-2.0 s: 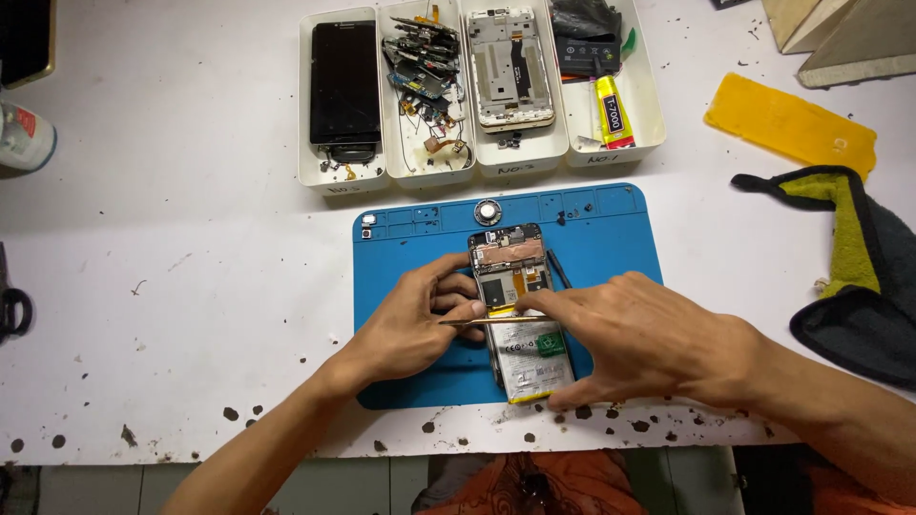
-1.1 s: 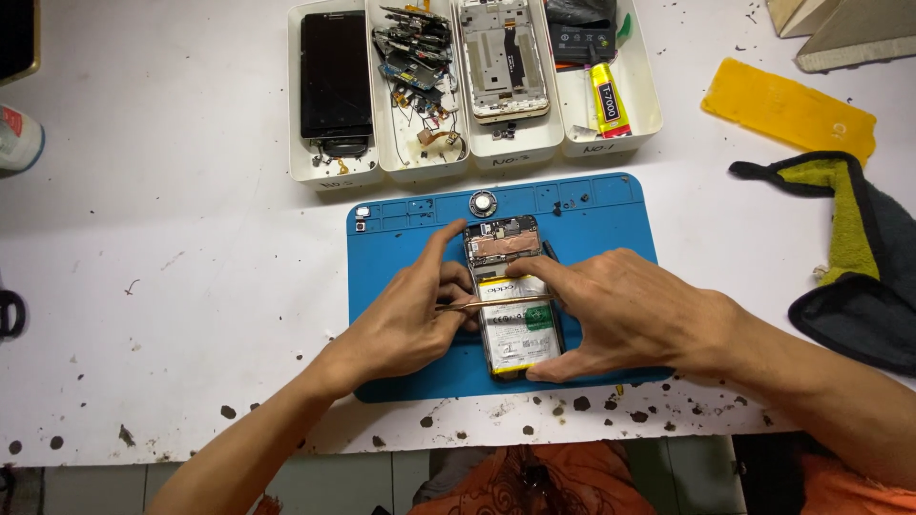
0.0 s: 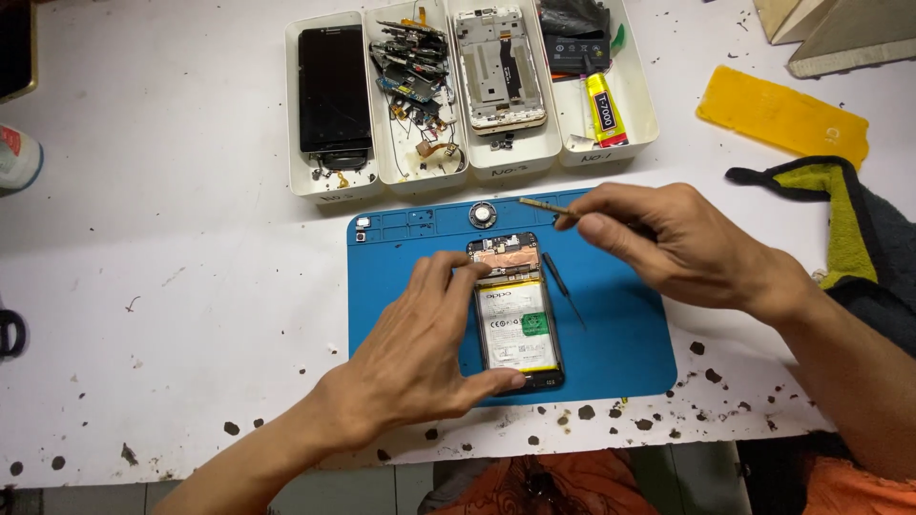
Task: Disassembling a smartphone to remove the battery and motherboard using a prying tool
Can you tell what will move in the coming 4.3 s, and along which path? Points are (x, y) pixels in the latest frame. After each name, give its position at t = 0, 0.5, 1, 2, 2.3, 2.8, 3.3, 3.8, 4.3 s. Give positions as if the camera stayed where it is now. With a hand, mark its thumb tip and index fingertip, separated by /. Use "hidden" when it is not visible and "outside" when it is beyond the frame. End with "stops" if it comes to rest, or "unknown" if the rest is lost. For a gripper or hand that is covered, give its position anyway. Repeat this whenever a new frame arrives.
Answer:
thin metal prying tool: (601, 222) (541, 249) (492, 313) (415, 327) (417, 327) stops
left hand: (523, 385)/(485, 272) (505, 295)/(501, 248) (477, 273)/(489, 291) (418, 289)/(406, 313) (420, 291)/(399, 313) (443, 276)/(425, 279) (464, 352)/(495, 313) (480, 331)/(490, 313) (475, 322)/(488, 306)
right hand: (585, 227)/(561, 222) (547, 257)/(532, 261) (495, 321)/(480, 304) (542, 388)/(505, 266) (535, 383)/(510, 272) (535, 382)/(507, 259) (539, 378)/(513, 250) (562, 386)/(512, 282) (546, 309)/(520, 294)

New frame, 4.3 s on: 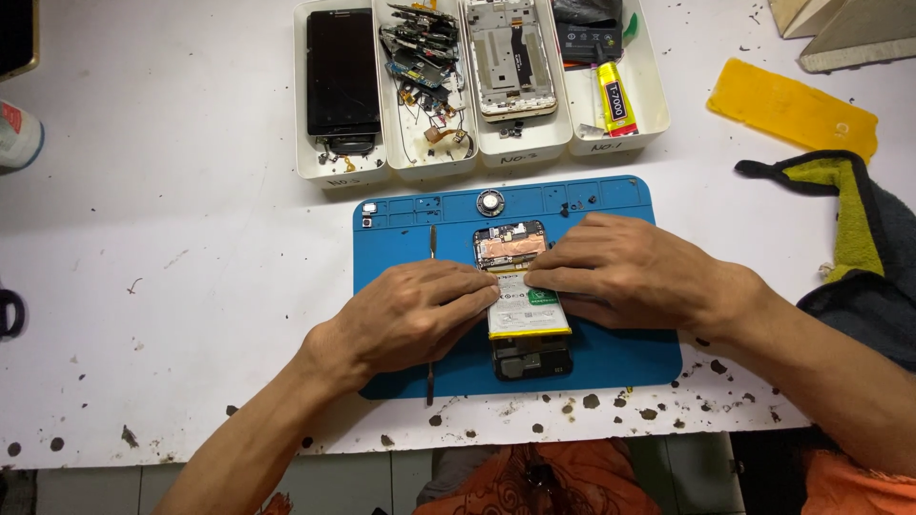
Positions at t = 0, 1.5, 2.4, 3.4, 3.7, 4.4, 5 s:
white phone battery with yellow edges: (527, 303) (514, 298) (422, 295) (385, 300) stops
left hand: (483, 309)/(497, 293) (485, 294)/(482, 234) (393, 298)/(393, 240) (362, 308)/(352, 259) (359, 307)/(348, 263) (435, 245)/(444, 222) (477, 254)/(472, 217)
right hand: (554, 297)/(529, 282) (548, 282)/(530, 276) (538, 256)/(527, 244) (531, 273)/(517, 265) (524, 277)/(517, 272) (527, 276)/(510, 224) (546, 273)/(514, 192)

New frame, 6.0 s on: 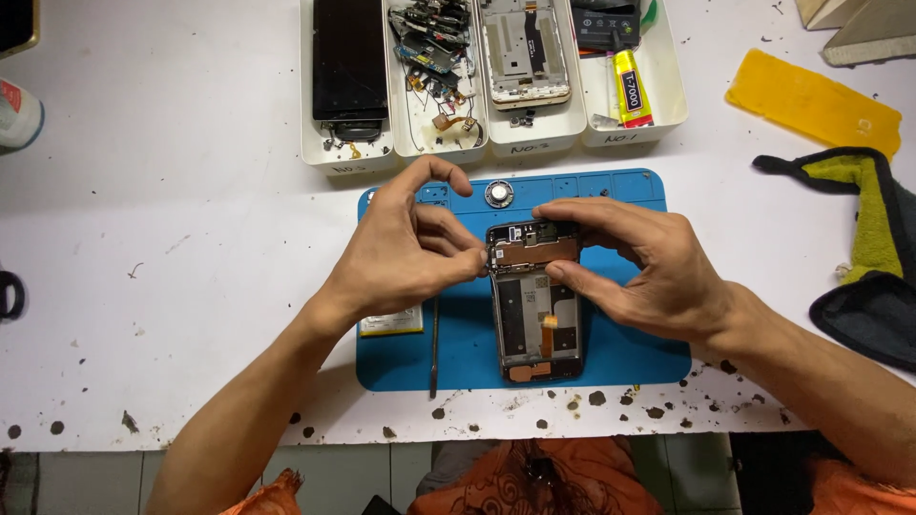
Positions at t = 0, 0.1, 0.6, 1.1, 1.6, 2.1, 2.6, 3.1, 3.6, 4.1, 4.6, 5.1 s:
left hand: (473, 258)/(468, 204) (476, 260)/(465, 208) (489, 253)/(503, 223) (495, 268)/(504, 229) (499, 269)/(508, 229) (516, 269)/(512, 277) (519, 286)/(519, 269) (519, 287)/(526, 263) (518, 286)/(511, 279) (518, 287)/(518, 274) (518, 289)/(491, 287) (520, 291)/(527, 274)
right hand: (549, 269)/(543, 209) (549, 269)/(543, 209) (552, 271)/(547, 206) (555, 276)/(547, 212) (558, 277)/(555, 213) (556, 274)/(552, 209) (564, 266)/(566, 210) (563, 268)/(569, 211) (570, 271)/(571, 214) (572, 274)/(572, 215) (577, 277)/(576, 216) (571, 276)/(570, 221)

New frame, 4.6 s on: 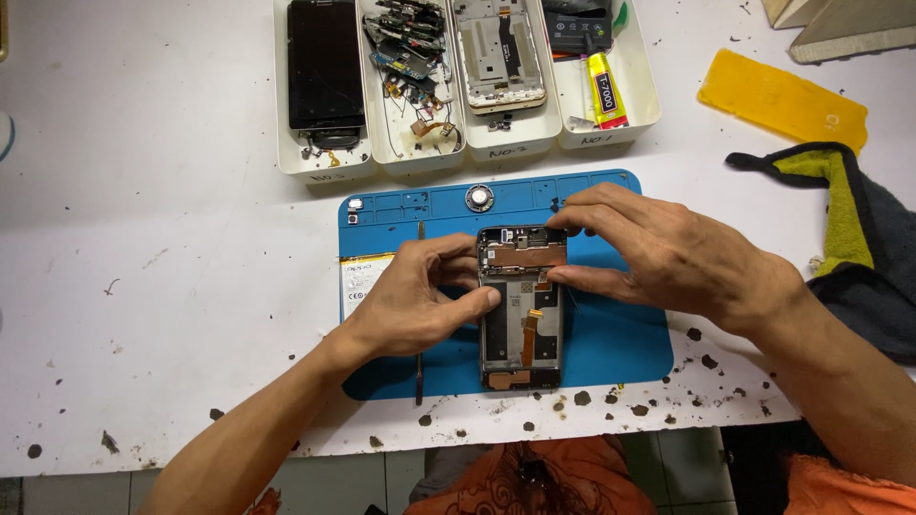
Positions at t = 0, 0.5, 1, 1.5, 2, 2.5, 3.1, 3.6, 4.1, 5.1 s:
left hand: (499, 293)/(472, 292) (500, 296)/(507, 278) (502, 298)/(506, 280) (499, 296)/(509, 269) (500, 296)/(507, 274) (499, 298)/(505, 271) (500, 299)/(507, 274) (484, 292)/(489, 228) (468, 259)/(486, 223) (463, 266)/(483, 233)
right hand: (556, 280)/(552, 218) (551, 278)/(547, 224) (548, 278)/(544, 222) (541, 271)/(541, 220) (555, 279)/(536, 217) (555, 281)/(539, 225) (546, 276)/(532, 224) (546, 279)/(531, 214) (545, 277)/(528, 218) (541, 279)/(525, 224)

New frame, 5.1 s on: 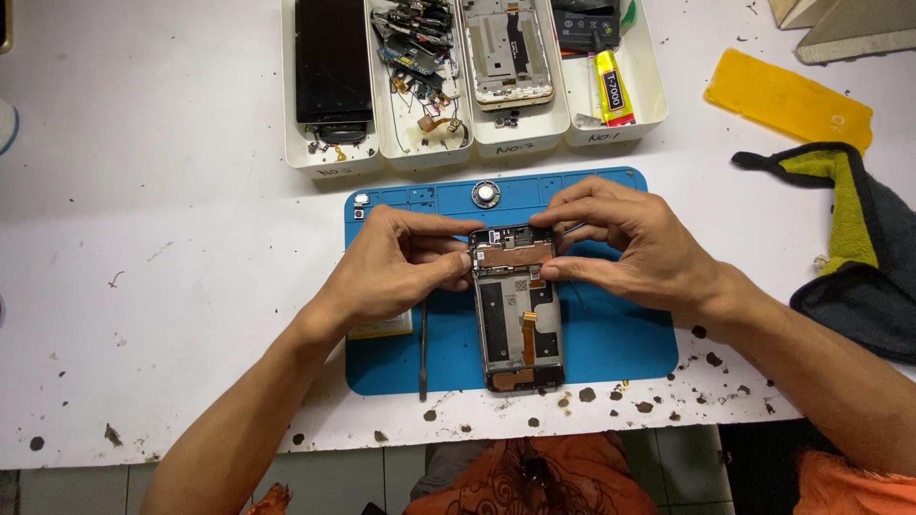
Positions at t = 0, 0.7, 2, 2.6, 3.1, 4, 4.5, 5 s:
left hand: (470, 261)/(490, 228) (460, 261)/(476, 232) (437, 224)/(453, 206) (460, 259)/(462, 239) (463, 254)/(462, 241) (465, 253)/(462, 244) (464, 251)/(458, 245) (454, 255)/(453, 240)
right hand: (549, 274)/(533, 219) (539, 281)/(528, 210) (571, 202)/(571, 205) (522, 267)/(513, 211) (522, 264)/(512, 210) (525, 260)/(511, 207) stops

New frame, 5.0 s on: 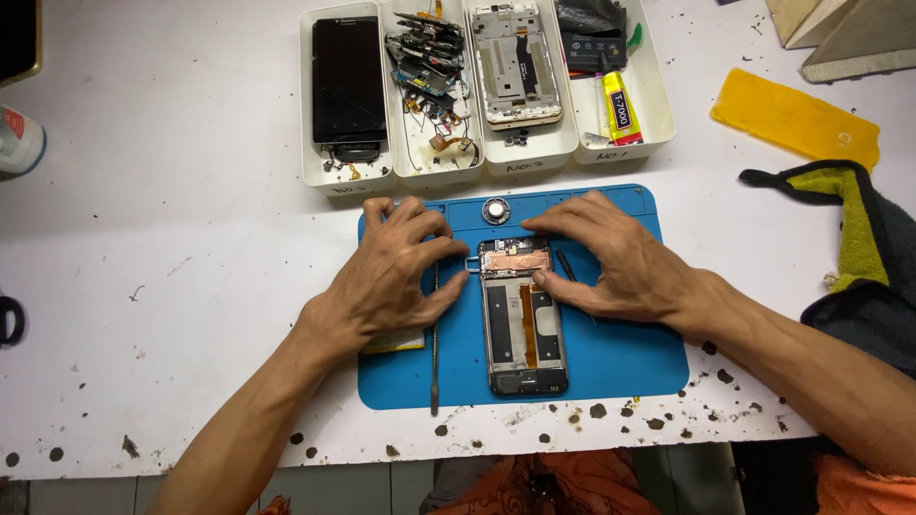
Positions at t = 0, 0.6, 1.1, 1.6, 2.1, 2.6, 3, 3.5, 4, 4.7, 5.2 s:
small SIM card tray: (472, 265) (472, 265) (473, 265) (473, 265) (471, 263) (469, 265) (468, 264) (474, 265) (471, 266) (465, 268) (512, 297)
left hand: (465, 270)/(464, 255) (466, 273)/(467, 255) (468, 272)/(469, 258) (467, 268)/(467, 260) (464, 268)/(465, 260) (459, 270)/(459, 263) (460, 273)/(463, 254) (469, 270)/(468, 260) (462, 271)/(459, 261) (452, 265)/(451, 264) (504, 309)/(512, 306)
right hand: (536, 272)/(524, 224) (527, 289)/(513, 269) (527, 287)/(513, 269) (527, 286)/(513, 270) (527, 287)/(515, 269) (527, 287)/(514, 268) (527, 286)/(513, 269) (529, 284)/(518, 272) (527, 283)/(518, 271) (530, 281)/(518, 269) (531, 313)/(506, 300)

